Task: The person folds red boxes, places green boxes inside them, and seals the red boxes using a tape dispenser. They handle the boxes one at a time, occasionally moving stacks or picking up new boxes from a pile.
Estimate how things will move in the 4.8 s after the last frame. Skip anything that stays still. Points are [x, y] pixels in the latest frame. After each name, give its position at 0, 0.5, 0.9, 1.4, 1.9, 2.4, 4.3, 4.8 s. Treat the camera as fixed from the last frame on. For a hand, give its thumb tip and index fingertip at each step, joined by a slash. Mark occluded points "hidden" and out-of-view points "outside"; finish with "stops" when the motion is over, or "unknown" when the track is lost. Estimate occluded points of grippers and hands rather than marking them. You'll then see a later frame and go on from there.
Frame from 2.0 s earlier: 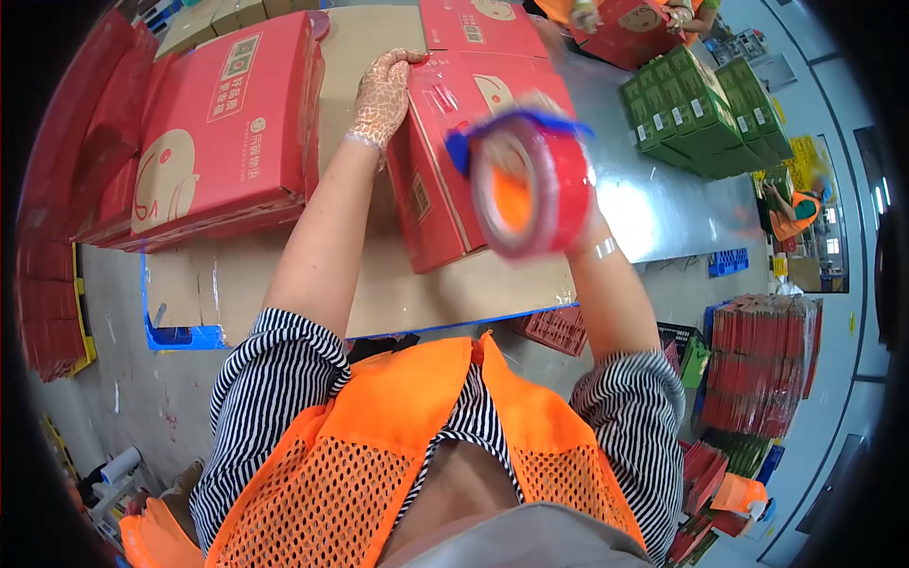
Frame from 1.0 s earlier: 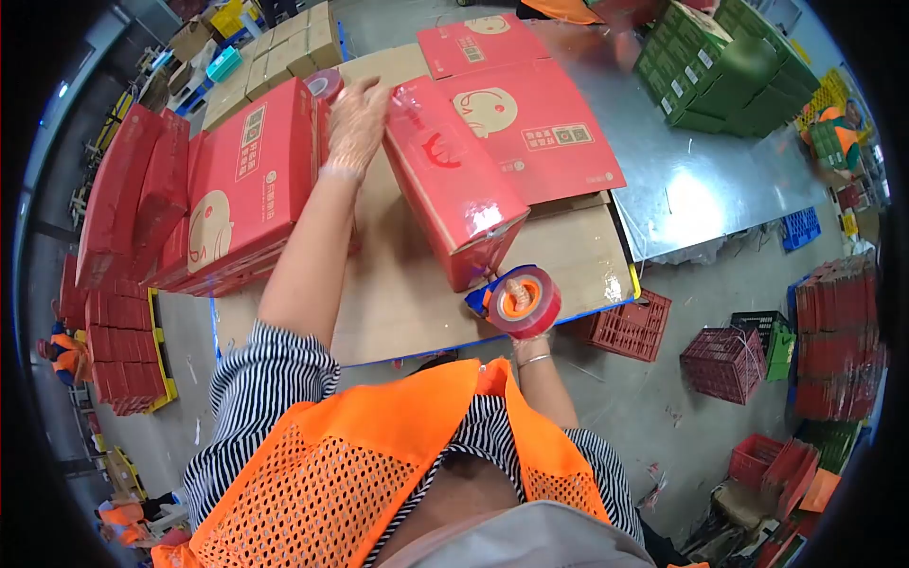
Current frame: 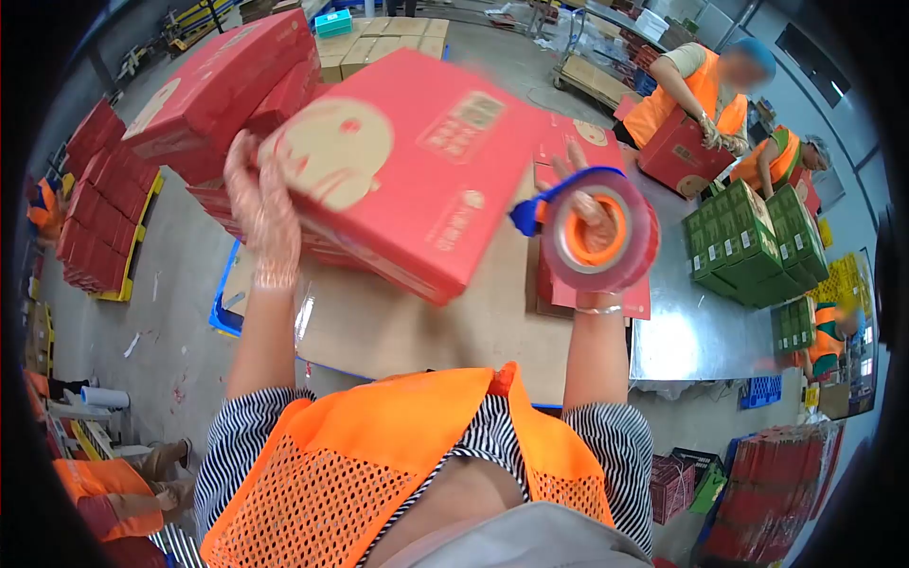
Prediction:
blue tape dispenser with red tape roll: [592, 229] [612, 352] [629, 344] [657, 319] [647, 225] [678, 269] [646, 336] [634, 285]
red printed cardboard box: [561, 277] [561, 277] [615, 250] [592, 293] [580, 296] [581, 292] [579, 312] [580, 328]
left hand: [269, 150]/[259, 132] [455, 251]/[465, 235] [602, 218]/[597, 201] [556, 258]/[524, 268] [503, 336]/[498, 331] [576, 198]/[567, 210] [602, 227]/[596, 224] [602, 225]/[596, 221]
right hand: [578, 203]/[579, 169] [614, 329]/[592, 314] [633, 330]/[629, 329] [651, 305]/[648, 303] [649, 211]/[639, 204] [662, 256]/[634, 263] [636, 318]/[638, 310] [627, 273]/[633, 261]

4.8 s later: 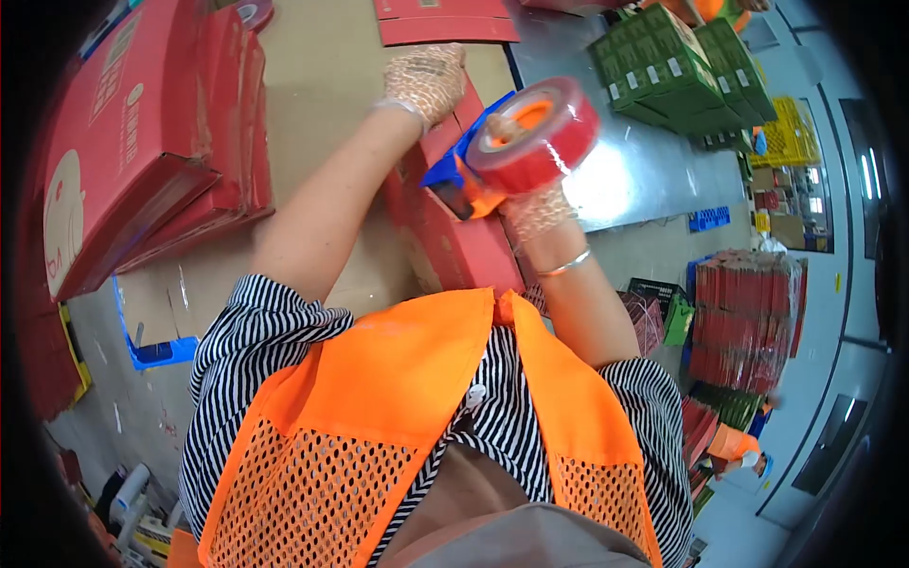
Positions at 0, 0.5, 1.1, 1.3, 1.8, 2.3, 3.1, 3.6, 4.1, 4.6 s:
blue tape dispenser with red tape roll: [520, 142] [519, 10] [396, 38] [399, 34] [463, 84] [496, 170] [496, 176] [553, 367] [516, 354] [535, 321]
red printed cardboard box: [454, 220] [434, 181] [423, 153] [423, 158] [415, 167] [417, 180] [441, 200] [442, 189] [418, 190] [424, 160]
left hand: [453, 69]/[445, 65] [455, 148]/[446, 128] [454, 156]/[452, 135] [455, 156]/[453, 134] [453, 154]/[452, 125] [505, 301]/[505, 221] [419, 74]/[402, 62] [410, 70]/[401, 65] [386, 67]/[387, 57] [377, 134]/[389, 133]
right hand: [502, 128]/[512, 108] outside [371, 45]/[370, 49] [377, 27]/[369, 34] [439, 56]/[427, 47] [497, 130]/[464, 114] [528, 120]/[482, 117] [531, 340]/[544, 332] [510, 350]/[512, 346] [509, 312]/[536, 307]

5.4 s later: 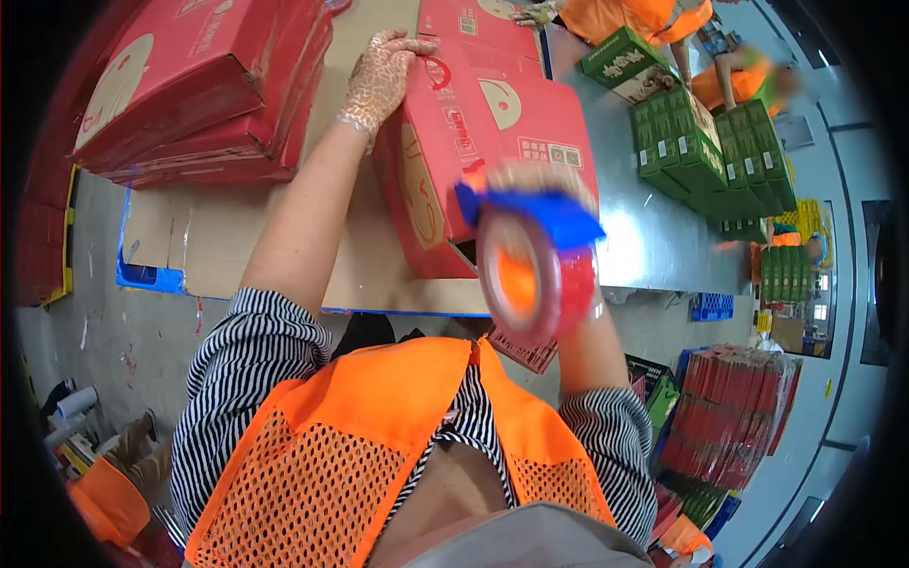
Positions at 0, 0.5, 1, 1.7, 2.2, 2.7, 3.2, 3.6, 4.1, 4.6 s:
blue tape dispenser with red tape roll: [533, 263] [517, 246] [431, 52] [431, 22] [468, 107] [466, 251] [475, 244] [438, 400] [492, 289] [491, 147]
red printed cardboard box: [447, 156] [395, 111] [426, 210] [423, 209] [420, 191] [421, 181] [424, 203] [424, 196] [442, 180] [442, 242]
left hand: [406, 55]/[427, 50] [393, 97]/[412, 110] [362, 166]/[359, 152] [429, 153]/[419, 143] [448, 295]/[453, 226] [417, 327]/[432, 290] [442, 157]/[455, 121] [431, 145]/[436, 100] [398, 129]/[402, 134] [438, 94]/[454, 101]
right hand: [498, 199]/[509, 180] [497, 210]/[510, 186] [419, 20]/[417, 16] outside [470, 64]/[456, 71] [445, 200]/[453, 191] [442, 222]/[454, 203] [416, 385]/[438, 371] [496, 256]/[506, 231] [473, 117]/[467, 101]

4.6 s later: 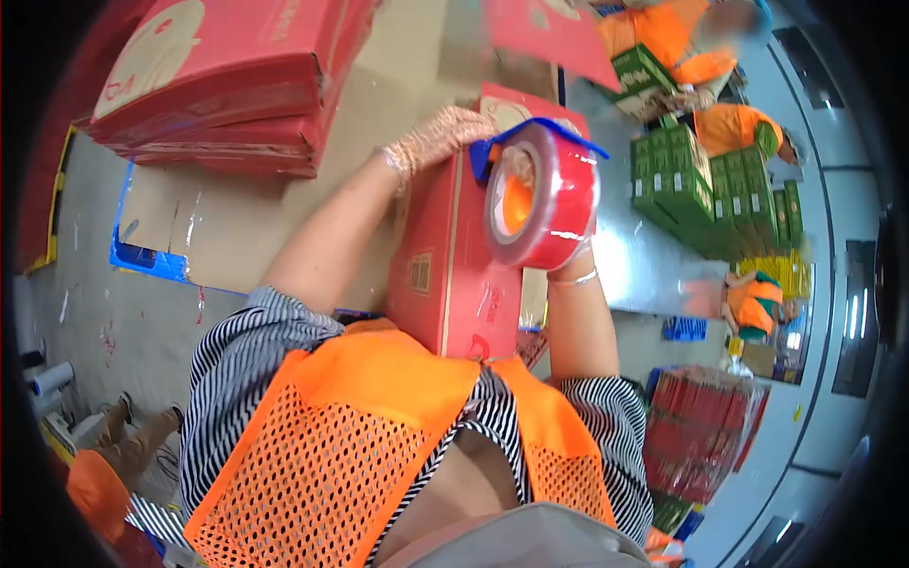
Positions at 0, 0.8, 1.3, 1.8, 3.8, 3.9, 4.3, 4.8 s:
blue tape dispenser with red tape roll: [540, 192] [562, 341] [603, 340] [485, 337] [569, 243] [587, 247] [660, 217] [567, 217]
red printed cardboard box: [457, 256] [455, 219] [467, 226] [367, 254] outside stops
red printed cardboard box: [533, 111] [533, 111] [533, 111] [533, 111] [559, 175] [566, 186] [584, 217] [583, 152]
left hand: [492, 129]/[500, 135] [478, 129]/[493, 127] [502, 137]/[496, 124] [389, 206]/[341, 158] [558, 119]/[540, 101] [558, 139]/[526, 129] [488, 236]/[486, 214] [504, 119]/[490, 110]
right hand: [529, 164]/[522, 145] [534, 329]/[536, 320] [577, 339]/[579, 314] [468, 349]/[470, 330] [573, 229]/[572, 231] [573, 239]/[582, 233] [645, 216]/[645, 203] [553, 195]/[549, 192]

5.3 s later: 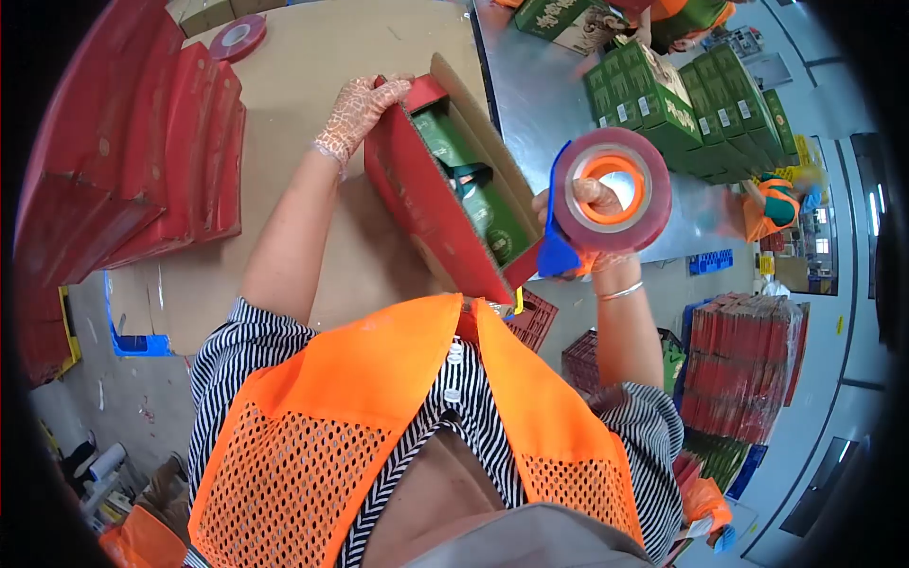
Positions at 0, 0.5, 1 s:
blue tape dispenser with red tape roll: [606, 196] [588, 219] [640, 322]
red printed cardboard box: [454, 185] [476, 193] [494, 204]
left hand: [407, 84]/[409, 95] [470, 81]/[454, 85] [505, 95]/[500, 97]
right hand: [584, 182]/[560, 185] [563, 205]/[548, 203] [638, 325]/[612, 291]

